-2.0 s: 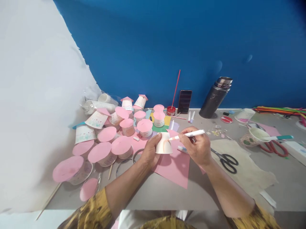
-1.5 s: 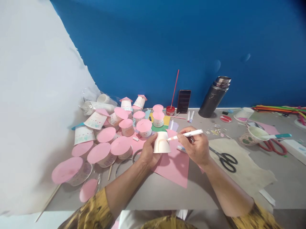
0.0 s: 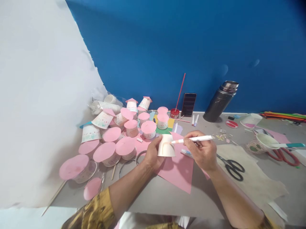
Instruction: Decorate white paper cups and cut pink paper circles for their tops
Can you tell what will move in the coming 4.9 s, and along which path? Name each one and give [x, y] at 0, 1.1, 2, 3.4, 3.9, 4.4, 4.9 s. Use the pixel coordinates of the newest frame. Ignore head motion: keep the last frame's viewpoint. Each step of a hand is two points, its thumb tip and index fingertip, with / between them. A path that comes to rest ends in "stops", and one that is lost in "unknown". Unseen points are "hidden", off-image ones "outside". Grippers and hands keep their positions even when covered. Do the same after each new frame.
white marker with peach tip: [193, 139] [192, 139] [191, 140] [187, 143] [186, 147] [188, 144] [188, 143]
right hand: [185, 139]/[185, 142] [185, 138]/[186, 143] [184, 140]/[185, 143] [180, 144]/[181, 148] [178, 145]/[180, 150] [181, 143]/[183, 148] [181, 144]/[183, 148]

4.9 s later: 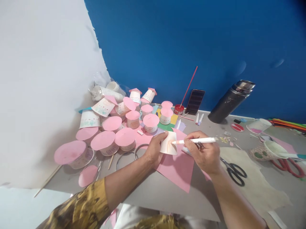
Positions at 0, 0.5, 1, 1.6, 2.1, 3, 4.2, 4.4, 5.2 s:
white paper cup with peach drawing: [169, 143] [167, 141] [168, 142] [169, 142] [168, 142] [169, 143] [168, 143] [168, 142] [201, 161]
white marker with peach tip: [194, 141] [195, 144] [195, 141] [198, 139] [199, 142] [196, 140] [195, 141] [202, 135] [225, 162]
left hand: [168, 131]/[169, 138] [165, 131]/[169, 133] [165, 131]/[170, 133] [165, 130]/[172, 131] [165, 131]/[173, 132] [166, 131]/[170, 134] [168, 131]/[169, 136] [166, 129]/[169, 131] outside
right hand: [185, 141]/[187, 146] [187, 140]/[187, 145] [187, 141]/[187, 145] [190, 138]/[190, 141] [190, 140]/[190, 144] [187, 139]/[187, 143] [188, 139]/[187, 141] [192, 136]/[190, 127] [220, 180]/[213, 144]

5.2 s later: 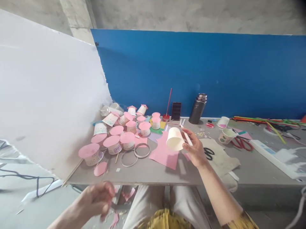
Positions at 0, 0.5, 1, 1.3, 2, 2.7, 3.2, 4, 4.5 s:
white paper cup with peach drawing: [175, 139] [178, 147] [170, 159] [166, 161] [163, 157] [156, 144] stops
white marker with peach tip: [187, 137] [190, 146] [185, 159] [180, 161] [177, 156] [177, 142] [174, 146] stops
right hand: [182, 144]/[182, 130] [187, 154]/[186, 138] [170, 170]/[182, 150] [165, 173]/[175, 153] [164, 168]/[174, 147] [172, 142]/[172, 140] [168, 147]/[167, 144] stops

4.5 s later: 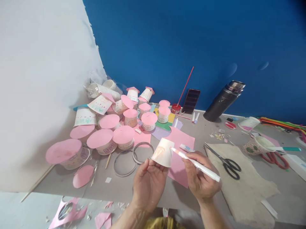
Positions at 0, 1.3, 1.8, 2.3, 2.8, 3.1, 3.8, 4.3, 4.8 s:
left hand: [149, 157]/[155, 151] [149, 157]/[151, 163] [146, 157]/[150, 160] [147, 156]/[153, 154] [147, 156]/[150, 161] [148, 157]/[150, 163] [148, 157]/[150, 164] [147, 158]/[154, 152] [148, 157]/[152, 162]

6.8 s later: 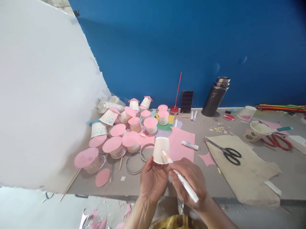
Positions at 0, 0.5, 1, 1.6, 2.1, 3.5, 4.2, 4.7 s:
white paper cup with peach drawing: [161, 150] [154, 152] [158, 151] stops
white marker with peach tip: [180, 176] [183, 178] [183, 174] [182, 167] [181, 166] [183, 164] [186, 163] [182, 167]
left hand: [155, 156]/[157, 153] [150, 158]/[156, 148] [151, 158]/[154, 152] [151, 157]/[154, 150] [151, 157]/[154, 151] [152, 158]/[154, 148] stops
right hand: [174, 172]/[169, 168] [177, 175]/[171, 173] [176, 169]/[173, 167] [176, 163]/[174, 161] [175, 161]/[172, 160] [177, 159]/[173, 160] [179, 159]/[176, 160] [175, 162]/[172, 163]

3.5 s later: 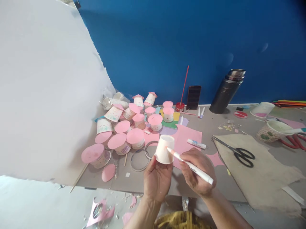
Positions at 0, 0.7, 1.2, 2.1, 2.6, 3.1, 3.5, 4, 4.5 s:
white paper cup with peach drawing: [165, 149] [165, 149] [165, 149] [166, 150] [165, 149] [165, 150] [166, 150] [176, 159] [175, 153]
white marker with peach tip: [190, 165] [193, 164] [189, 169] [191, 166] [195, 166] [193, 165] [202, 159] [189, 142] [207, 141]
left hand: [156, 155]/[159, 146] [156, 155]/[159, 145] [157, 155]/[160, 146] [157, 155]/[160, 147] [156, 154]/[159, 150] [156, 155]/[160, 149] [156, 155]/[159, 149] [165, 158]/[172, 150] [165, 162]/[168, 153]
right hand: [183, 160]/[180, 160] [186, 159]/[183, 160] [181, 162]/[178, 163] [183, 161]/[180, 162] [185, 161]/[183, 161] [183, 160]/[181, 160] [192, 157]/[190, 151] [181, 149]/[181, 135] [195, 149]/[199, 132]

